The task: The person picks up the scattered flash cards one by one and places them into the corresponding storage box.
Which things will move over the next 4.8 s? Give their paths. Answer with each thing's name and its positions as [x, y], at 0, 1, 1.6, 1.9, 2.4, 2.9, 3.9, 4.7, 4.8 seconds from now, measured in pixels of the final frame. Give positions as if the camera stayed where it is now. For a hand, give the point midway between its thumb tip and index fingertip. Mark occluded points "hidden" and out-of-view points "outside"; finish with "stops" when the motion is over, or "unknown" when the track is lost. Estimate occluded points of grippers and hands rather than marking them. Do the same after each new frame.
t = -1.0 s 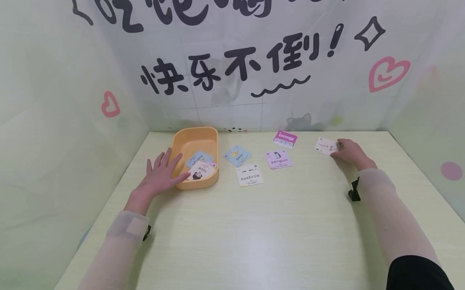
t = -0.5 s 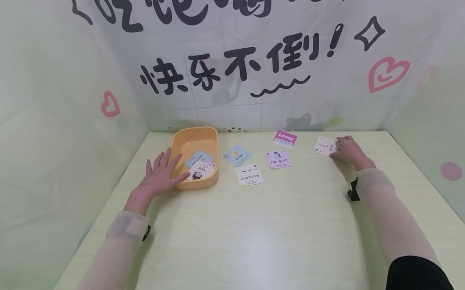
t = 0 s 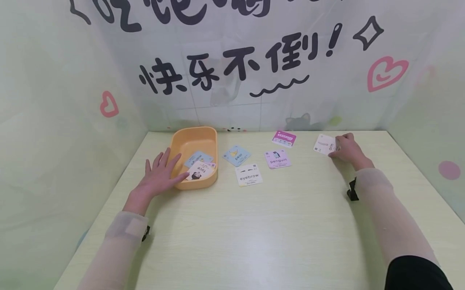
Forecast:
pale pink arm flash card: [325, 145] [326, 144] [326, 145] [326, 144] [324, 143] [320, 143] [312, 141] [303, 140] [301, 140]
right hand: [327, 146] [330, 143] [331, 142] [330, 141] [329, 140] [325, 140] [316, 138] [306, 137] [304, 137]

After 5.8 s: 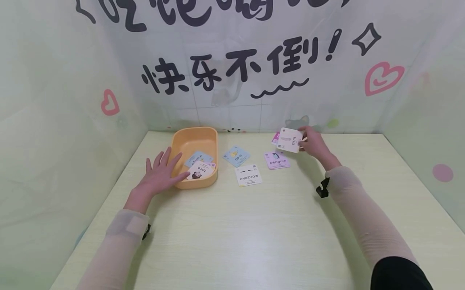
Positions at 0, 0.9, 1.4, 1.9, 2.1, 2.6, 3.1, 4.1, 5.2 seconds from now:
pale pink arm flash card: [290, 140] [281, 138] [275, 138] [266, 137] [262, 137] [253, 136] [243, 137] [221, 145] [205, 156]
right hand: [292, 136] [283, 134] [277, 133] [268, 132] [264, 132] [254, 131] [244, 132] [221, 138] [204, 149]

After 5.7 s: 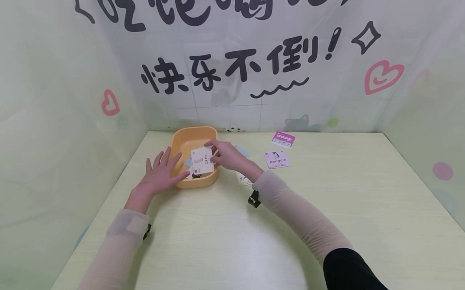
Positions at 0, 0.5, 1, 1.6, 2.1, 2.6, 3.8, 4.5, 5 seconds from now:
right hand: [201, 153] [200, 155] [202, 155] [207, 154] [216, 156] [230, 155] [263, 154] [272, 156] [275, 157]

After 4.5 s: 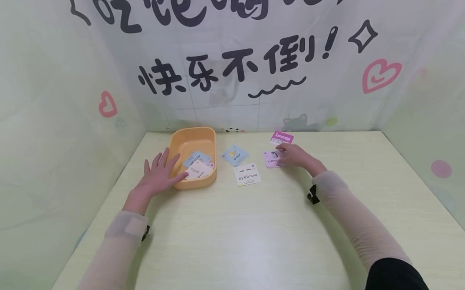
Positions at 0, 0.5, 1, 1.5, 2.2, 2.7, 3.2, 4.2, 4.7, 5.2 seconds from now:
purple penguin flash card: [275, 159] [275, 158] [276, 157] [277, 158] [274, 154] [265, 154] [256, 152] [235, 151] [222, 153] [211, 155]
right hand: [271, 155] [274, 157] [275, 156] [277, 153] [275, 148] [266, 148] [256, 147] [237, 144] [224, 145] [213, 148]

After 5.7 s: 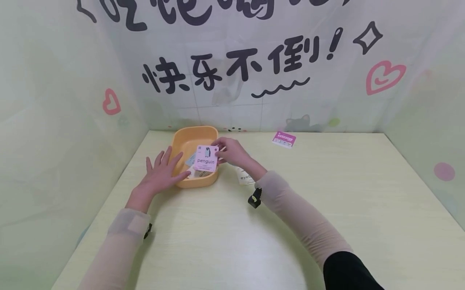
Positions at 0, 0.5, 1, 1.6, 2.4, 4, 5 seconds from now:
purple penguin flash card: [206, 158] [205, 162] [204, 166] [197, 169] stops
white eyebrow flash card: [245, 176] [245, 176] [245, 176] [245, 176] [245, 176] [245, 176] [254, 172]
right hand: [207, 150] [204, 153] [206, 154] [212, 154] [227, 155] [248, 168] [248, 170]

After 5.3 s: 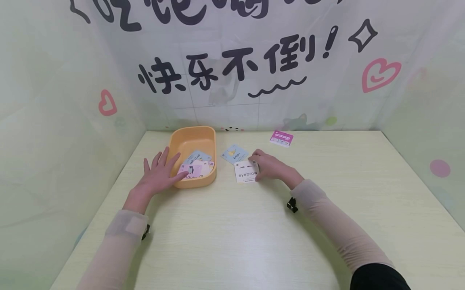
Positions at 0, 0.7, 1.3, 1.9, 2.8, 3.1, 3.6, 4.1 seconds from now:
white eyebrow flash card: [246, 172] [247, 169] [246, 164] [240, 157] [232, 150] [227, 149] [216, 152] [208, 155]
right hand: [245, 169] [247, 162] [246, 156] [241, 148] [233, 140] [227, 140] [216, 143] [208, 145]

